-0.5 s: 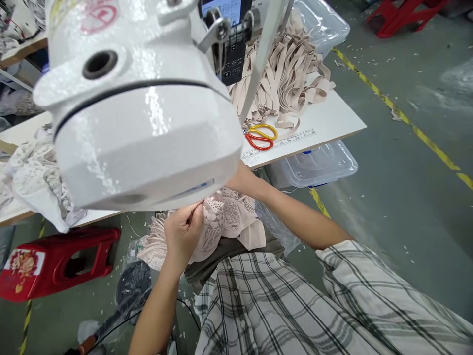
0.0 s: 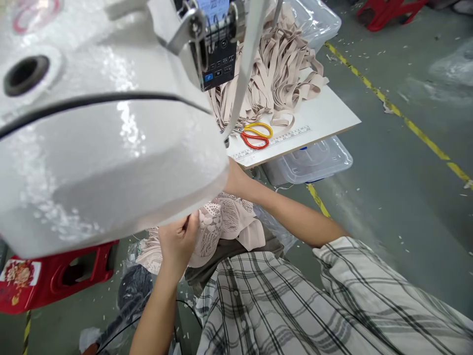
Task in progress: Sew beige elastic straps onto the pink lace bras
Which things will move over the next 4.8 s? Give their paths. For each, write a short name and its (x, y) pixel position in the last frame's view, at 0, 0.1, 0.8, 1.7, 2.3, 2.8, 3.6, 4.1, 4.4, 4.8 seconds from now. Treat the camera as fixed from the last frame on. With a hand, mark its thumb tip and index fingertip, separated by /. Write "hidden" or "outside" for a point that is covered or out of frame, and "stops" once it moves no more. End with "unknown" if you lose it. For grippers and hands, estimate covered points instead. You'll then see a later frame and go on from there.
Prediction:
pink lace bra: (220, 219) (220, 219) (219, 219) (217, 222) (212, 223) (211, 224) (211, 257) (391, 300) (252, 239) (238, 234)
left hand: (195, 213)/(198, 206) (195, 213)/(198, 206) (194, 213)/(198, 203) (183, 216)/(187, 209) (175, 216)/(177, 212) (179, 215)/(182, 214) (181, 250)/(185, 257) (340, 323)/(320, 301) unknown
right hand: (204, 174)/(202, 173) (202, 174)/(201, 173) (202, 174)/(197, 171) (201, 175)/(198, 174) (198, 179)/(198, 178) (199, 185)/(199, 182) (231, 307)/(219, 296) (393, 122)/(374, 122) (354, 139)/(356, 153) (311, 163)/(308, 165)

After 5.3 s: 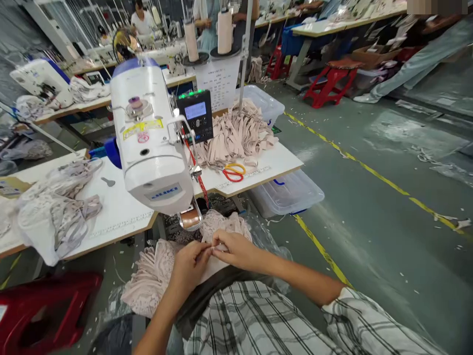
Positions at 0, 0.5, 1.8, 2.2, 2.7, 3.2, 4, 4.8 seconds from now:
pink lace bra: (222, 251) (216, 247) (208, 251) (208, 251) (208, 245) (209, 247) (202, 234) (195, 235)
left hand: (209, 247)/(213, 246) (204, 245)/(208, 244) (198, 240)/(202, 241) (196, 240)/(200, 239) (198, 241)/(201, 240) (201, 238)/(202, 232) (181, 232)/(190, 221) (175, 227)/(190, 220)
right hand: (213, 251)/(213, 244) (212, 239)/(212, 241) (204, 248)/(201, 253) (204, 242)/(200, 244) (205, 234)/(203, 238) (207, 238)/(204, 242) (196, 213)/(205, 216) (197, 217)/(193, 216)

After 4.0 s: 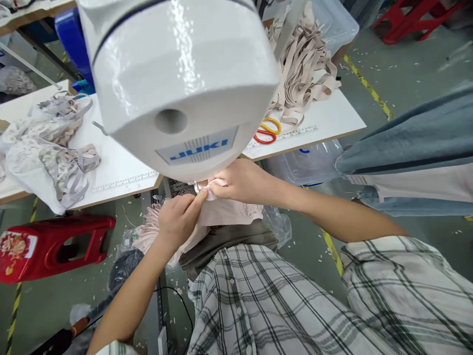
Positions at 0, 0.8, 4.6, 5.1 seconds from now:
pink lace bra: (223, 210) (213, 209) (247, 198) (254, 196)
left hand: (194, 203)/(206, 192) (186, 197)/(206, 190) unknown
right hand: (217, 183)/(231, 189) (218, 188)/(211, 186) (222, 173)/(210, 163) (222, 173)/(212, 164)

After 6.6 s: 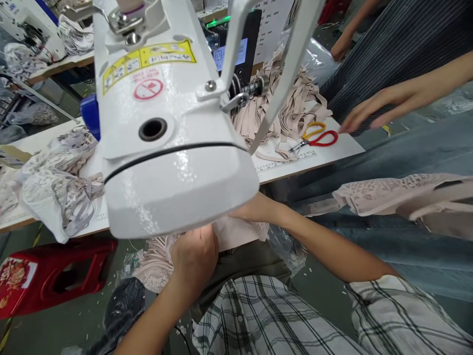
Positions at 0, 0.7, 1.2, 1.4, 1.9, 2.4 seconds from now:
pink lace bra: (233, 232) (235, 231) (232, 231) (224, 233) (225, 299) (208, 276)
left hand: (209, 228)/(211, 219) (211, 229)/(213, 217) (207, 231)/(208, 218) (197, 235)/(193, 228) (193, 263)/(201, 265) (181, 254)/(182, 256)
right hand: (220, 208)/(207, 199) (225, 206)/(211, 200) (228, 208)/(218, 194) (227, 211)/(223, 198) (214, 298)/(219, 299) (197, 246)/(199, 242)

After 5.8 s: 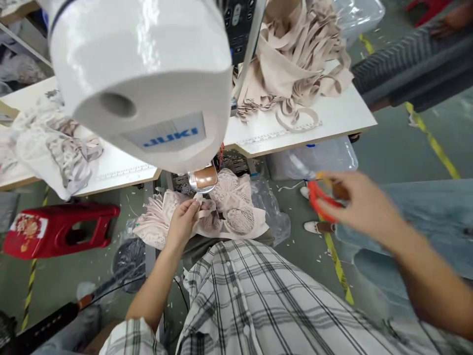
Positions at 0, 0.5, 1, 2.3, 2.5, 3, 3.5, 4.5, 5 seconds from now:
pink lace bra: (229, 217) (216, 227) (211, 223) (222, 217) (222, 216) (231, 209) (227, 190) stops
red and yellow scissors: (318, 191) (226, 220) (233, 226) (267, 129) (272, 121) stops
left hand: (200, 201)/(205, 205) (201, 209)/(207, 213) (197, 204)/(199, 214) (184, 200)/(190, 195) (187, 200)/(188, 200) (210, 188)/(213, 204) (200, 186)/(201, 176) (200, 183)/(203, 178) (196, 185)/(198, 177)
right hand: (313, 196)/(313, 178) (228, 225)/(221, 212) (235, 234)/(230, 215) (270, 133)/(270, 126) (256, 144)/(257, 136) (222, 174)/(223, 177) (207, 152)/(205, 149) (206, 149)/(203, 148) (208, 149)/(206, 150)

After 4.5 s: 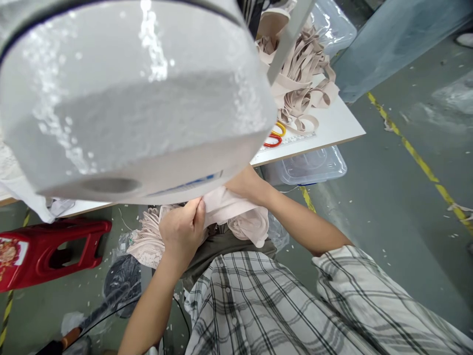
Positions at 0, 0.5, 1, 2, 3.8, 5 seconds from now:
pink lace bra: (231, 209) (231, 209) (227, 211) (216, 218) (215, 258) (250, 248)
left hand: (201, 204)/(203, 197) (197, 206)/(198, 196) (191, 205)/(192, 197) (177, 202)/(183, 208) (202, 251)/(206, 253) (236, 214)/(238, 210)
right hand: (206, 168)/(202, 165) (209, 167)/(206, 168) (209, 171)/(208, 173) (214, 178)/(215, 180) unknown

